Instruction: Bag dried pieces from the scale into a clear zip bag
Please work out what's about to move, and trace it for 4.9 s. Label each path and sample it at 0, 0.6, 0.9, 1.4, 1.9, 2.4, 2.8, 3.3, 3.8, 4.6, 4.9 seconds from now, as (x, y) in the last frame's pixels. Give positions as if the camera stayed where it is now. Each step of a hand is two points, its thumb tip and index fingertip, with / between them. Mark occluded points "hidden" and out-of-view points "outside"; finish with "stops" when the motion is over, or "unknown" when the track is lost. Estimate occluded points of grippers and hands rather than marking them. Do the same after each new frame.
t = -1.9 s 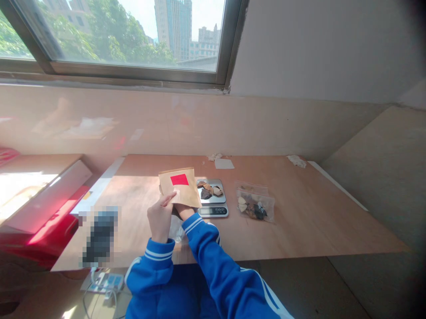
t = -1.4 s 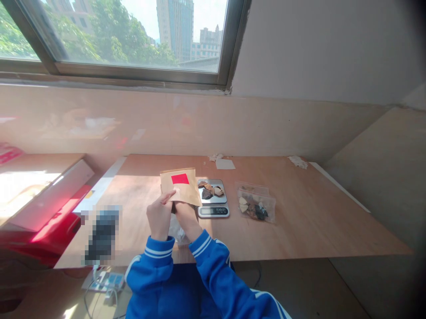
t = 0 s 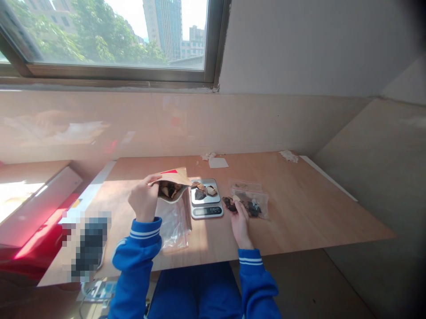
brown paper pouch with red label: (170, 185) (171, 187) (171, 187) (165, 184) (160, 171) stops
clear zip bag: (173, 225) (173, 225) (173, 225) (173, 225) (173, 225) (173, 225) (173, 225) (171, 219) (174, 223) (172, 219) (173, 216)
curled brown dried pieces: (230, 206) (240, 220) (243, 216) stops
small dark dried piece: hidden (236, 210) (234, 208) (212, 200) (212, 196) (212, 196) (212, 196) (212, 196) (212, 196) hidden hidden
left hand: (156, 183)/(159, 177) (155, 191)/(157, 183) (156, 191)/(156, 184) (148, 176)/(149, 169) (144, 168)/(132, 158) (171, 209)/(170, 207) (180, 222)/(179, 221) (184, 223)/(178, 226) (181, 220)/(181, 226) (170, 209)/(171, 214) (171, 205)/(174, 207)
right hand: (234, 204)/(233, 204) (242, 212)/(237, 210) (239, 211)/(234, 209) (217, 199)/(211, 197) (232, 211)/(227, 205) (238, 220)/(237, 215) (239, 218)/(239, 213) (243, 212)/(244, 206) (204, 220)/(202, 216) (206, 199)/(205, 189) (207, 193)/(208, 182)

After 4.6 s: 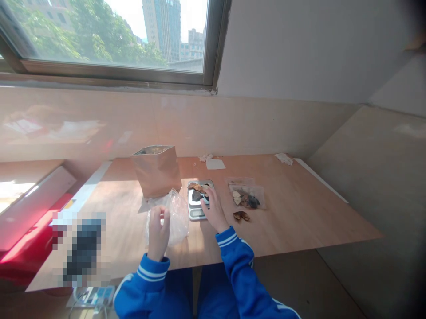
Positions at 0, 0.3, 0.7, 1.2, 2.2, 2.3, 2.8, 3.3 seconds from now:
clear zip bag: (171, 219) (172, 216) (178, 213) (178, 215) (179, 215) (180, 215) (181, 218) hidden
bunch of pale and dark dried pieces: (199, 195) (199, 195) (207, 191) (212, 185) (194, 209) (194, 209) (190, 218) hidden
left hand: (168, 210)/(169, 215) (168, 206)/(171, 208) (176, 200)/(178, 202) (177, 202)/(180, 203) (180, 211)/(183, 212) stops
right hand: (203, 200)/(202, 190) (204, 194)/(205, 183) (211, 194)/(208, 186) (210, 187)/(211, 182) (198, 202)/(196, 203) (198, 204)/(193, 202) (197, 205)/(194, 208) (194, 192)/(195, 182)

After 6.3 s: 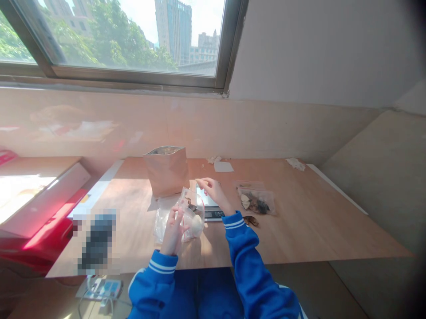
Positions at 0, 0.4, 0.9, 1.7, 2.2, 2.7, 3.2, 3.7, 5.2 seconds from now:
clear zip bag: (190, 219) (193, 221) (193, 221) (189, 217) (196, 216) (201, 219) (204, 221) (207, 222) (207, 223)
bunch of pale and dark dried pieces: (196, 225) (198, 227) (199, 228) (197, 219) (205, 217) (207, 224) (211, 224) (214, 225) (215, 226)
orange-brown dried pieces: (192, 206) (195, 207) (195, 209) (184, 203) (186, 212) (192, 222) (196, 224) (199, 225) (199, 227)
left hand: (182, 209)/(182, 213) (185, 212)/(187, 214) (189, 213)/(189, 216) (179, 212)/(180, 214) (179, 210)/(176, 204) (183, 208)/(184, 206) (189, 206)/(188, 210) (193, 208)/(191, 208) (194, 210)/(193, 209)
right hand: (199, 181)/(197, 184) (197, 201)/(190, 197) (192, 196)/(190, 202) (195, 218)/(200, 198) (216, 204)/(210, 204) (222, 208)/(210, 205) (226, 213)/(219, 212) (227, 210)/(225, 210) (226, 211)/(224, 209)

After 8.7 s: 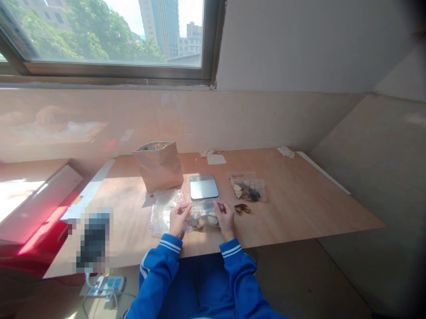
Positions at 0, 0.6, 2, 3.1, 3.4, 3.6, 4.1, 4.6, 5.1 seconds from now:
clear zip bag: (202, 215) (201, 218) (201, 218) (201, 220) (199, 222) (199, 223) (197, 222) (194, 223) (192, 223)
bunch of pale and dark dried pieces: (209, 219) (208, 221) (208, 221) (203, 223) (202, 223) stops
left hand: (191, 206)/(191, 205) (194, 208)/(194, 206) (195, 208)/(194, 207) (199, 211)/(201, 213) (199, 214)/(199, 216) (198, 215)/(199, 218) (194, 210)/(194, 212) (189, 209)/(190, 216) (183, 206)/(184, 215)
right hand: (216, 203)/(214, 203) (211, 204)/(211, 204) (207, 207)/(205, 206) (204, 212)/(202, 208) (204, 210)/(204, 217) (205, 211)/(204, 217) (197, 209)/(197, 213) (198, 210)/(198, 215) (201, 209)/(200, 214)

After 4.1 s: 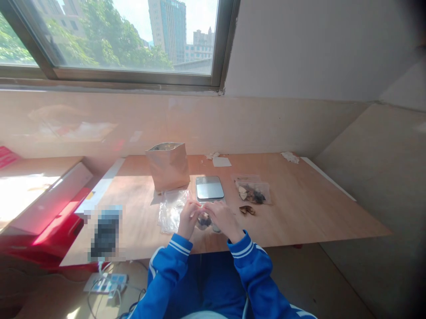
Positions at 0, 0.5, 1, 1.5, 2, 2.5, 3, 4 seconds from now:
clear zip bag: (205, 220) (202, 220) (201, 220) (203, 218) (237, 213) (255, 195) (256, 191) (256, 191)
curled brown dried pieces: (248, 211) (248, 211) (248, 211) (248, 211) (248, 211) (248, 211) (248, 211) (216, 184)
bunch of pale and dark dried pieces: (208, 222) (208, 223) (208, 223) (209, 219) (248, 213) (259, 199) (260, 198) (262, 194)
orange-brown dried pieces: hidden hidden (196, 222) (195, 220) (232, 219) (249, 198) (249, 197) (251, 195)
left hand: (201, 208)/(201, 211) (197, 207)/(197, 214) (191, 204)/(192, 213) (184, 201)/(190, 210) (205, 210)/(210, 220) (202, 212)/(205, 222) stops
right hand: (204, 208)/(204, 212) (206, 209)/(204, 214) (208, 208)/(207, 213) (219, 203)/(217, 209) (257, 191)/(250, 200) (274, 183)/(274, 185) (250, 189)/(250, 182) (218, 185)/(217, 179)

